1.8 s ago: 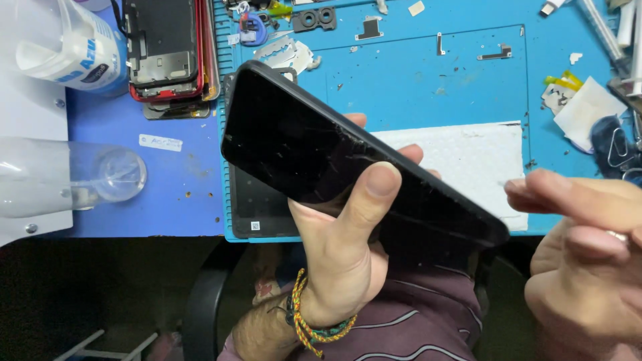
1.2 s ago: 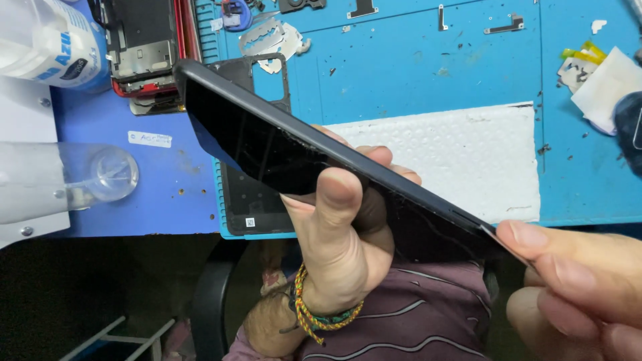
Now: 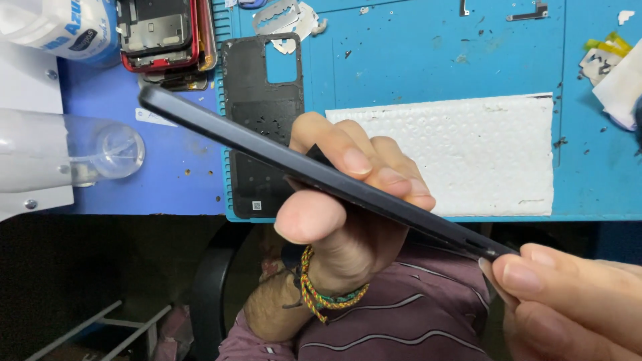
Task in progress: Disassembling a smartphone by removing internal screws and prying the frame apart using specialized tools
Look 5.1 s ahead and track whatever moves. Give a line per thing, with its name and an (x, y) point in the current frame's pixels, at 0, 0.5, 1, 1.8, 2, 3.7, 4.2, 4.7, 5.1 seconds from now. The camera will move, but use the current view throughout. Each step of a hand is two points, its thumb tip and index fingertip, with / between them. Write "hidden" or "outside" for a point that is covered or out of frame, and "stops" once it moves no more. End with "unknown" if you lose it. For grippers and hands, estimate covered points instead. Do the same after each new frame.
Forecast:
black smartphone: (331, 178) (338, 171) (345, 137) (347, 162) (342, 155) (337, 162) (356, 158) (354, 167) (351, 165)
thin metal pry blade: (497, 281) (508, 266) (506, 184) (510, 233) (511, 246) hidden (560, 218) (521, 233) (519, 232)
left hand: (300, 218)/(358, 167) (327, 183)/(357, 156) (388, 126)/(332, 80) (335, 144)/(363, 140) (332, 151)/(376, 157) (350, 163)/(381, 169) (378, 166)/(394, 167) (368, 171)/(399, 186) (368, 172)/(398, 179)
right hand: (533, 324)/(533, 258) (563, 322)/(551, 260) (540, 223)/(578, 256) (573, 247)/(503, 216) (555, 253)/(492, 232) unknown

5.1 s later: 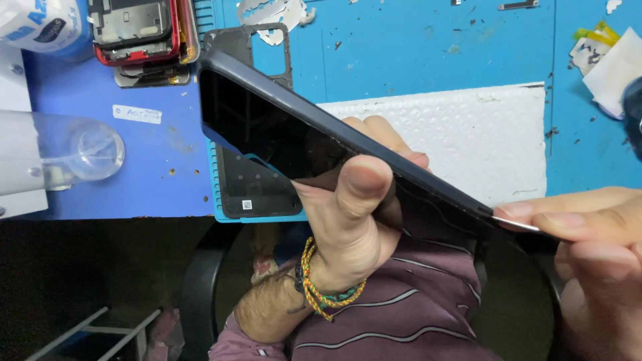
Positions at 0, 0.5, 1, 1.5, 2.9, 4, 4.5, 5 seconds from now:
black smartphone: (353, 160) (364, 162) (342, 152) (350, 156) (363, 140) (354, 167) (361, 164) (357, 156)
thin metal pry blade: (518, 225) (500, 212) (516, 222) (509, 215) hidden (524, 237) (516, 228) (507, 234)
left hand: (375, 168)/(400, 174) (414, 166)/(400, 175) (370, 163)/(391, 183) (384, 163)/(379, 181) (333, 144)/(334, 96) (325, 175)/(367, 158) (345, 172)/(390, 165) (345, 157)/(374, 159)
right hand: (602, 245)/(564, 244) (545, 264)/(523, 217) (593, 233)/(543, 223) (577, 220)/(565, 227) outside/(595, 115) (577, 250)/(565, 247) (562, 253)/(597, 257) (550, 253)/(585, 269)

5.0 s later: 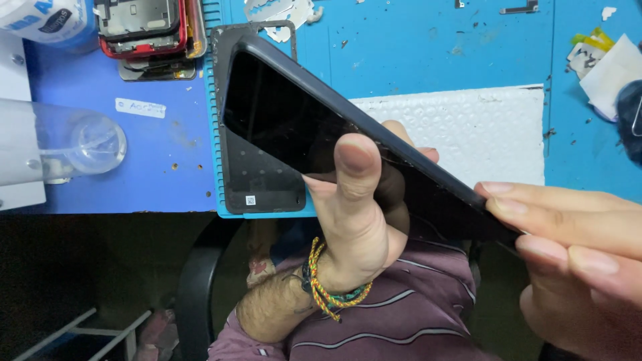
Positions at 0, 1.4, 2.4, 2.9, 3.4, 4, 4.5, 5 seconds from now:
black smartphone: (366, 150) (381, 154) (446, 168) (434, 165) (430, 169) (431, 173) (420, 169) (491, 191)
thin metal pry blade: (510, 229) hidden (494, 170) (479, 165) (487, 172) (496, 180) (423, 173) hidden
left hand: (358, 149)/(380, 155) (401, 158)/(367, 97) (456, 190)/(400, 112) (436, 169)/(384, 135) (434, 172)/(385, 145) (417, 172)/(382, 152) (417, 177)/(386, 152) (445, 180)/(388, 168)
right hand: (551, 247)/(586, 261) (466, 238)/(497, 216) (537, 237)/(517, 211) (526, 221)/(490, 166) (631, 222)/(599, 169) (553, 234)/(525, 188) (457, 229)/(442, 215) outside

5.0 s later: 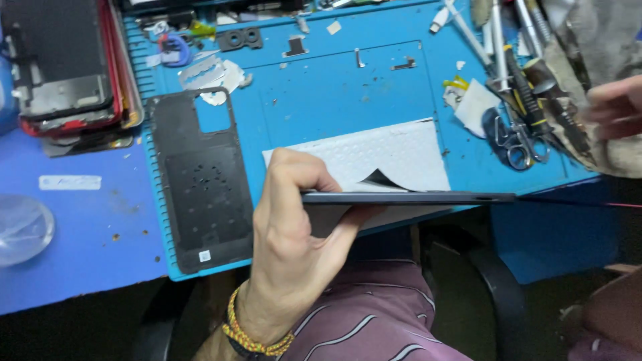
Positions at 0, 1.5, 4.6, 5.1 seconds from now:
black smartphone: (406, 199) (404, 203) (347, 239) (364, 234)
left hand: (373, 196)/(326, 194) (367, 202)/(332, 195) (312, 208)/(321, 218) (319, 203)/(323, 216)
right hand: (586, 103)/(613, 102) (563, 82)/(601, 48) (189, 47)/(152, 32) unknown

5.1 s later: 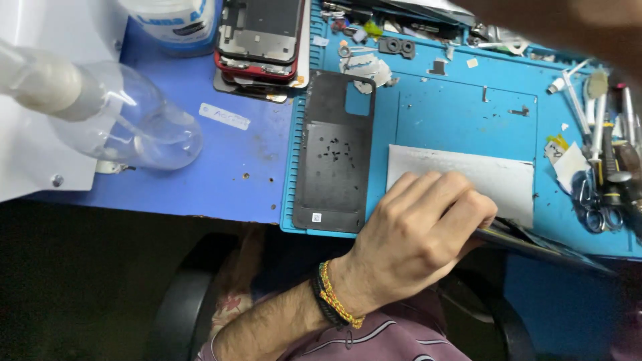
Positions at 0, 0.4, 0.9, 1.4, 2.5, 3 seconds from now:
black smartphone: (522, 244) (541, 233) (557, 230) (571, 192) outside outside
blue plastic pry pick: hidden hidden hidden (594, 226) outside outside
left hand: (471, 207)/(479, 219) (473, 224)/(486, 204) (477, 220)/(502, 193) (534, 169)/(505, 151) outside/(641, 151) outside/(641, 159)

